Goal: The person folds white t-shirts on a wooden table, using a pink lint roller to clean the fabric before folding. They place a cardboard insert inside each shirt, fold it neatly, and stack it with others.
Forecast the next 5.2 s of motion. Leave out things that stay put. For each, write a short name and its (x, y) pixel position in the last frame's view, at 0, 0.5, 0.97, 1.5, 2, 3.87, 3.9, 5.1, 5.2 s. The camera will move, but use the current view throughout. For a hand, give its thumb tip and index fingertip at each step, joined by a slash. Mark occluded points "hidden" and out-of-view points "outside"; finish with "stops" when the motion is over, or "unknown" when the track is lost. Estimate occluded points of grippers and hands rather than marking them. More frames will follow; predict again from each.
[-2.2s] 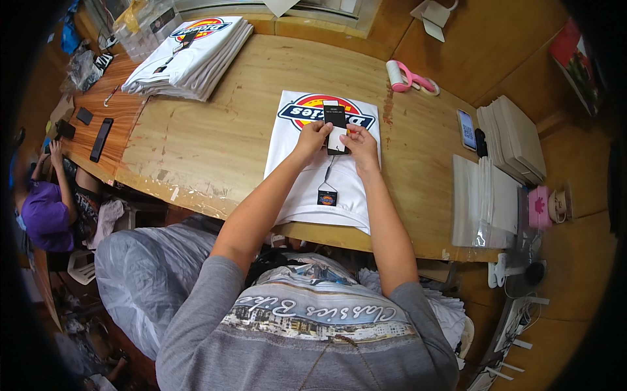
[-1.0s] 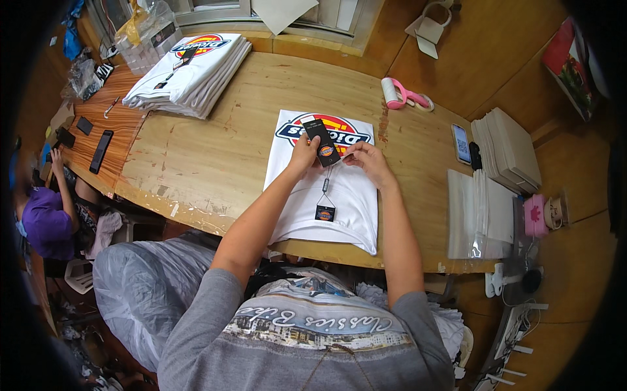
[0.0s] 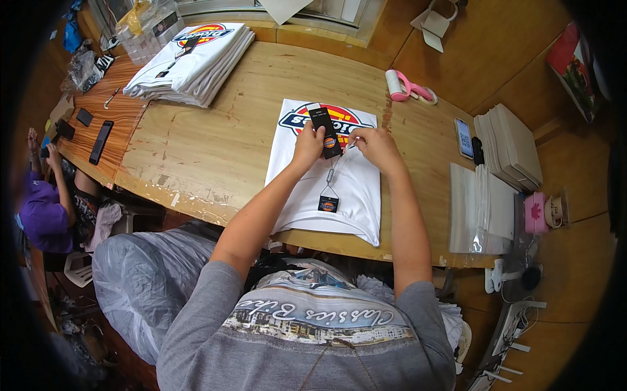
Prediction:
bunch of black and white hang tags: (326, 132) (334, 135) (335, 138) (333, 141) (336, 139) (327, 123) (328, 123) (334, 137) (160, 25)
left hand: (324, 127)/(320, 125) (329, 128)/(329, 132) (336, 144)/(331, 117) (324, 165)/(314, 162) (332, 133)/(321, 141) (337, 123)/(323, 132) (339, 122)/(326, 133) (319, 187)/(315, 172) (307, 213)/(309, 197)
right hand: (359, 142)/(353, 141) (349, 140)/(347, 131) (337, 171)/(337, 158) (349, 201)/(343, 186) (341, 143)/(343, 135) (328, 139)/(324, 135) (329, 140)/(326, 135) (337, 165)/(338, 146) (334, 203)/(331, 179)

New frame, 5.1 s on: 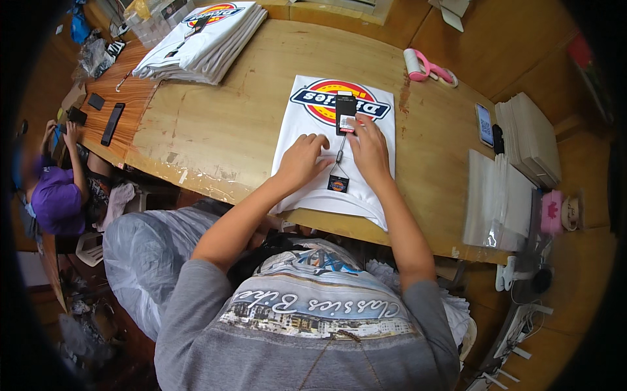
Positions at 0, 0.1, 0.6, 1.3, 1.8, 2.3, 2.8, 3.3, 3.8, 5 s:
folded white Dickies shirt: (337, 147) (337, 147) (337, 147) (336, 153) (225, 30) (174, 30) (177, 29) (173, 30) (198, 34) (194, 36)
bunch of black and white hang tags: (346, 113) (189, 13) stops
left hand: (329, 166)/(325, 150) (315, 193)/(317, 176) (275, 197)/(261, 180) (281, 203)/(276, 181) (160, 96)/(159, 84) (127, 79)/(128, 70) (131, 75)/(131, 66) (130, 76)/(130, 68) (158, 64)/(159, 58) (156, 67)/(147, 87)
right hand: (349, 143)/(350, 123) (344, 183)/(341, 157) (391, 213)/(399, 200) (383, 199)/(375, 188) (286, 72)/(305, 46) (213, 44)/(237, 26) (221, 46)/(241, 27) (216, 46)/(238, 27) (218, 53)/(230, 43) (233, 65)/(257, 69)

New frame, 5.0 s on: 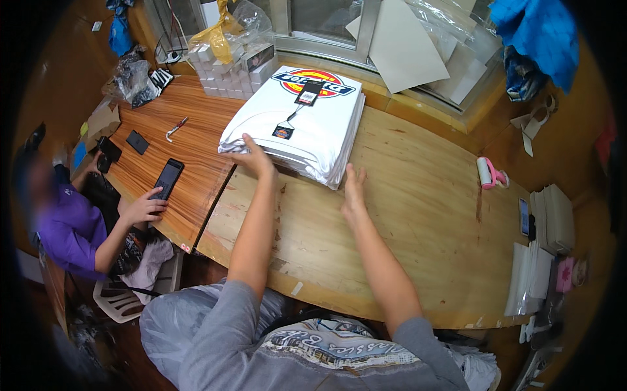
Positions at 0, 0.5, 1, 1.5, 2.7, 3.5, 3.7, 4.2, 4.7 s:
white sleeveless Dickies shirt: hidden hidden (446, 386) (428, 380) (428, 389) (390, 371) (391, 381) (420, 362) (443, 360)
left hand: (239, 136)/(219, 153) (243, 133)/(221, 147) (321, 196)/(310, 178) (433, 352)/(450, 345) (440, 374)/(434, 365) (315, 378)/(299, 363) (284, 358)/(270, 348) (248, 334)/(248, 325) outside/(196, 373)
right hand: (345, 162)/(360, 164) (337, 167)/(347, 165) (446, 347)/(453, 342) (396, 379)/(393, 383) (459, 360)/(466, 353) (507, 325)/(512, 318) (523, 324)/(527, 314) (556, 319)/(558, 310) (565, 316)/(565, 310)

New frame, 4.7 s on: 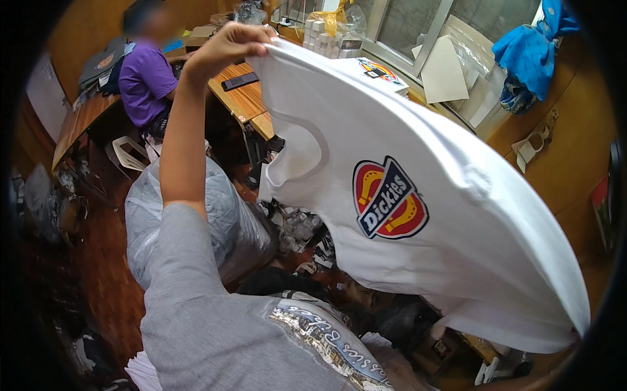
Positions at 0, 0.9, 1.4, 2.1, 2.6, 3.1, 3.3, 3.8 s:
white sleeveless Dickies shirt: (431, 210) (444, 200) (421, 229) (416, 223) (409, 217) (409, 217) (409, 217) (403, 209)
black and white hang tags on a cord: hidden hidden hidden hidden (330, 130) (309, 133) stops
left hand: (265, 59)/(269, 56) (339, 115)/(347, 115) (309, 175)/(321, 177) (385, 183)/(393, 172) (333, 159)/(335, 145) (377, 134)/(384, 131) (377, 136)/(383, 133) (393, 125)/(390, 121)
right hand: (558, 317)/(556, 311) (511, 346)/(521, 336) (467, 335)/(470, 330) (448, 295)/(456, 286) (448, 293)/(456, 285) (450, 220)/(448, 214) (444, 188)/(441, 181) (440, 182)/(440, 175)

